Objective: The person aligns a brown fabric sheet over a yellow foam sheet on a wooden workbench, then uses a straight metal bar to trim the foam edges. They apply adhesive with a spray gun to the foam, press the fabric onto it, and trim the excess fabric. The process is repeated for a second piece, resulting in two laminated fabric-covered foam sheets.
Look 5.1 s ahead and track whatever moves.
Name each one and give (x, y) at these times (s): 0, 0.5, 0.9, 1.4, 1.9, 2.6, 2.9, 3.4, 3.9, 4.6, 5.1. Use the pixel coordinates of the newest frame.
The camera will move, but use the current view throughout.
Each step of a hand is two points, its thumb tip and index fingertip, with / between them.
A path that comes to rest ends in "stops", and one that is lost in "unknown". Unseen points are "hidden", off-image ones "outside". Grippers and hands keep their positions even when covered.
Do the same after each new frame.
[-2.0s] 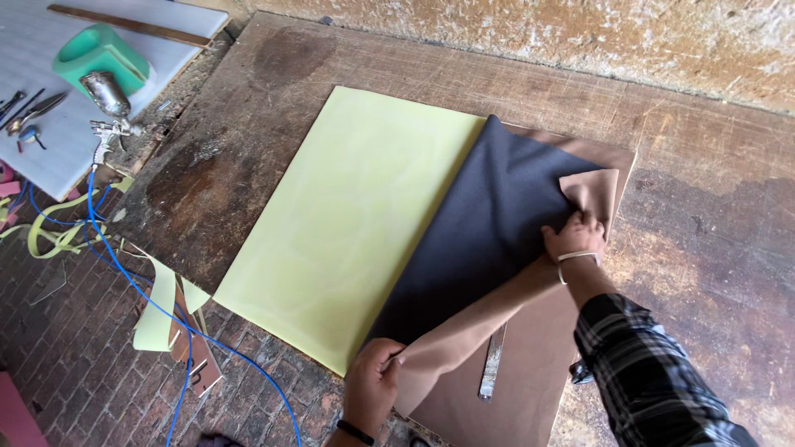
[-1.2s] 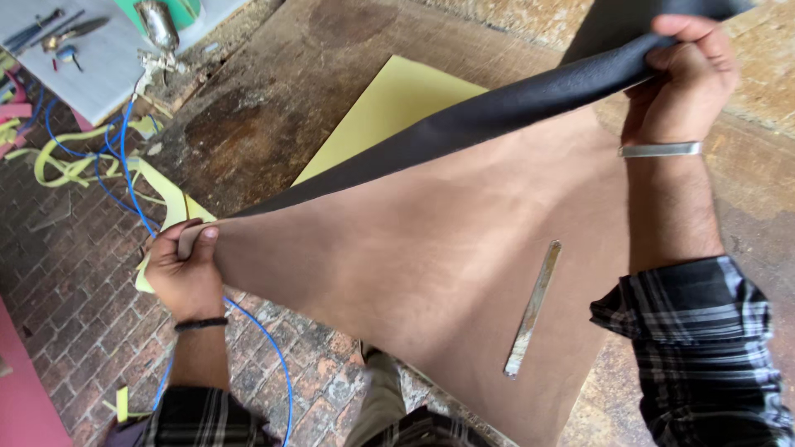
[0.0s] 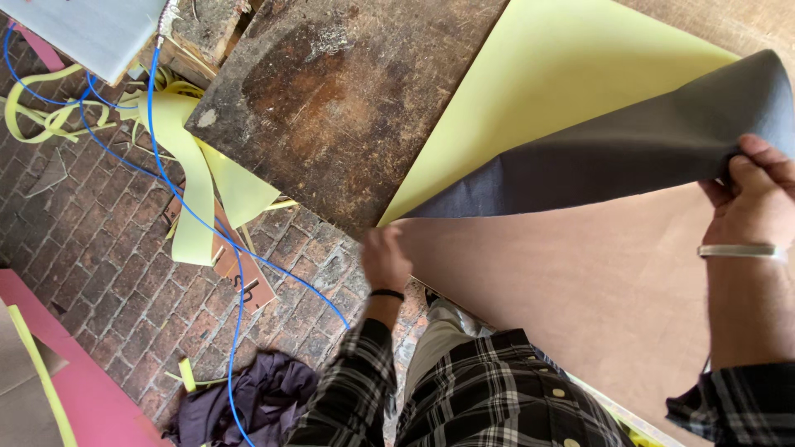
brown fabric sheet with dark grey backing: (609, 242) (613, 236) (632, 226) (649, 227) (645, 174) (621, 226) stops
left hand: (398, 243)/(396, 231) (471, 217)/(450, 197) (525, 248)/(521, 206) (533, 101)/(562, 102) (502, 42)/outside (568, 51)/(572, 8) (565, 53)/(568, 12) (694, 117)/(716, 82) (699, 108)/(720, 70) (589, 411)/(611, 404) (518, 315)/(530, 276)
right hand: (737, 166)/(748, 146) (709, 169)/(711, 157) (606, 170)/(615, 131) (513, 138)/(555, 108) (500, 46)/(539, 18) (590, 89)/(630, 56) (665, 148)/(705, 124) (726, 127)/(780, 111) (728, 160)/(781, 144) (676, 196)/(711, 174) (560, 352)/(592, 326)

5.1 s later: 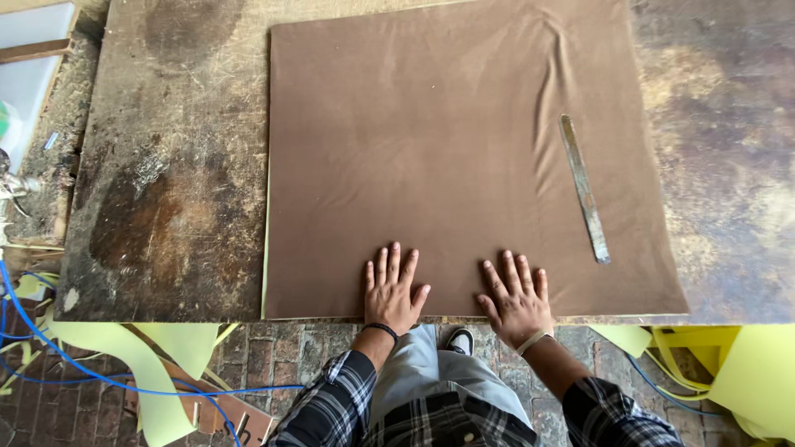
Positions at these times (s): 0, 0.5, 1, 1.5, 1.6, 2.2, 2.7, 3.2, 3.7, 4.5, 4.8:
flat metal bar: (584, 189) (573, 166) (323, 190) (318, 180) (321, 171) (327, 215) (320, 276) (313, 299) (331, 390) (422, 314) (526, 341)
thin yellow foam strip: hidden hidden hidden (200, 227) (200, 227) (200, 227) (200, 227) (200, 227) (218, 262) (263, 338) (407, 409)
left hand: (428, 285)/(414, 246) (370, 299)/(358, 263) (281, 236)/(274, 208) (278, 253)/(281, 223) (277, 254)/(279, 222) (270, 251)/(273, 225) (290, 276)/(296, 261) (299, 295)/(301, 275) (302, 297)/(303, 273) (335, 300)/(336, 296) (459, 322)/(463, 319)
right hand: (477, 293)/(486, 254) (555, 216)/(569, 205) (312, 246)/(321, 218) (299, 223)/(311, 199) (302, 216)/(316, 195) (308, 273)/(319, 247) (299, 350)/(310, 322) (294, 358)/(302, 333) outside/(325, 432) (373, 389)/(395, 367) (453, 395)/(476, 383)

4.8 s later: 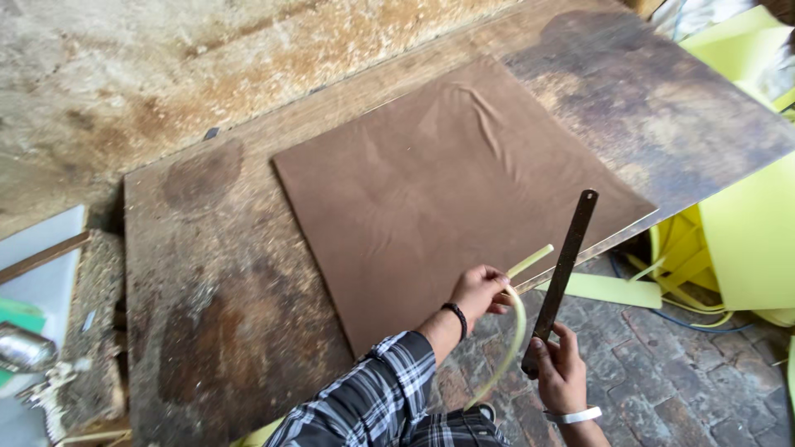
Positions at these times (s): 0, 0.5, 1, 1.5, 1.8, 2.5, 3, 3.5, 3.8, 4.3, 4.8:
flat metal bar: (562, 281) (505, 205) (410, 117) (356, 125) (381, 119) (437, 96) (402, 98) (394, 93) (381, 103) (473, 116) (634, 211)
thin yellow foam strip: hidden hidden hidden hidden hidden (382, 57) (382, 57) (382, 57) (387, 63) (476, 68) (665, 210)
left hand: (508, 282)/(509, 280) (451, 246)/(440, 220) (393, 140)/(371, 126) (389, 138)/(366, 125) (387, 140)/(365, 126) (385, 144)/(364, 128) (385, 146)/(363, 129) (386, 144)/(365, 128) (387, 145)/(366, 130) (387, 144)/(365, 130) (485, 169)/(463, 150)
right hand: (535, 342)/(546, 325) (545, 246)/(547, 240) (450, 120)/(449, 119) (389, 107)/(387, 107) (411, 95)/(407, 102) (459, 76)/(449, 84) (439, 84)/(437, 83) (430, 91)/(430, 87) (416, 99)/(410, 92) (499, 126)/(505, 122) (672, 229)/(672, 233)

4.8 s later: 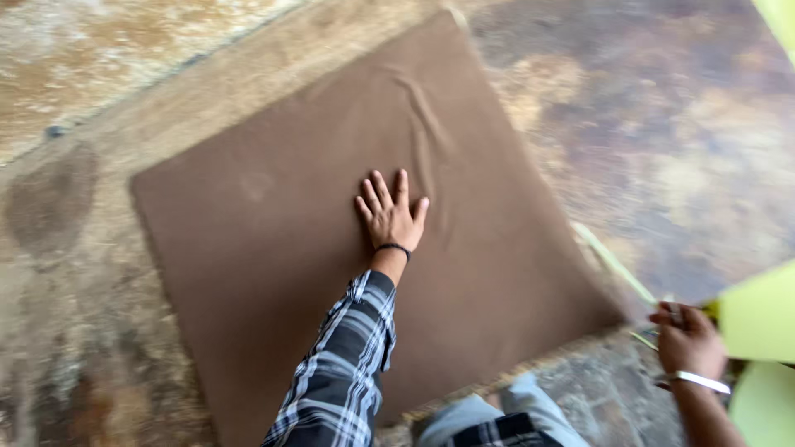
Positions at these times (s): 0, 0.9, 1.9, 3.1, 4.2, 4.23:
brown fabric sheet with dark grey backing: (366, 236) (342, 247) (283, 257) (263, 269) stops
flat metal bar: (617, 267) (644, 251) (338, 262) (184, 337) (70, 346) (64, 349)
thin yellow foam strip: (643, 340) (749, 332) hidden hidden hidden hidden
left hand: (426, 202)/(398, 169) (522, 275)/(512, 267) (248, 381)/(244, 368) outside outside outside
right hand: (657, 309)/(656, 310) (630, 301)/(626, 297) (392, 300)/(390, 298) (243, 362)/(252, 337) (134, 391)/(140, 375) (130, 397)/(137, 381)

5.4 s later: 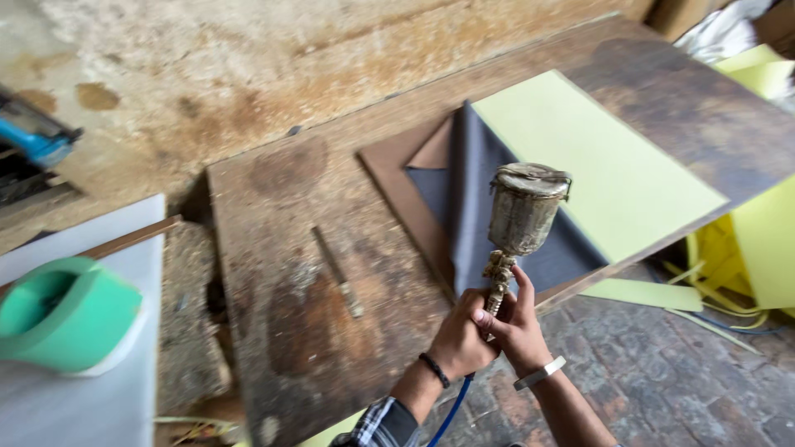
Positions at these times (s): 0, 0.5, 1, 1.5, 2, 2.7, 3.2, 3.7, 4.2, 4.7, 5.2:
metal spray gun: (509, 248) (640, 185) (613, 132) (558, 74) (621, 49) (764, 172) (697, 196) (680, 99) (675, 124) (683, 84) (713, 165)
blue air hose: (452, 412) (552, 366) (575, 296) (544, 247) (576, 231) (670, 359) (636, 382) (615, 292) (645, 304) (636, 269) (664, 345)
left hand: (505, 327)/(500, 295) (614, 337)/(582, 310) (602, 276)/(594, 288) (551, 258)/(555, 268) (564, 263)/(561, 273) (607, 306)/(591, 298) (595, 332)/(579, 319) (567, 303)/(553, 300) (589, 268)/(574, 263) (583, 267)/(568, 264) (606, 290)/(592, 282)
right hand: (477, 313)/(510, 265) (610, 215)/(618, 202) (590, 160)/(591, 163) (542, 100)/(541, 103) (603, 71)/(604, 72) (732, 203)/(733, 206) (680, 233)/(680, 235) (657, 128)/(657, 130) (658, 154)/(657, 159) (666, 112)/(666, 111) (701, 199)/(700, 205)

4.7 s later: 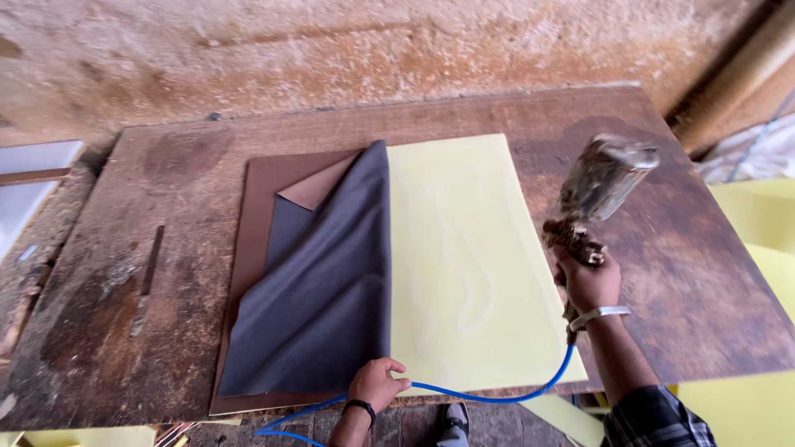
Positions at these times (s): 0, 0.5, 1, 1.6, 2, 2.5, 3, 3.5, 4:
metal spray gun: (579, 226) (578, 343) (571, 216) (557, 349) (555, 392) outside (510, 363) (250, 288) outside
blue air hose: (503, 400) outside (492, 396) outside outside outside outside outside outside
left hand: (408, 383)/(401, 371) (419, 420)/(416, 402) (393, 392)/(387, 383) (395, 429)/(393, 404) outside/(386, 427) outside outside (256, 405)/(249, 367) (56, 353)/(60, 339)
right hand: (559, 249)/(566, 245) (567, 368)/(568, 373) (549, 239)/(556, 225) (549, 371)/(553, 374) (549, 396)/(552, 402) (549, 436)/(563, 412) (508, 373)/(518, 353) (260, 323)/(277, 288) (48, 366)/(65, 311)

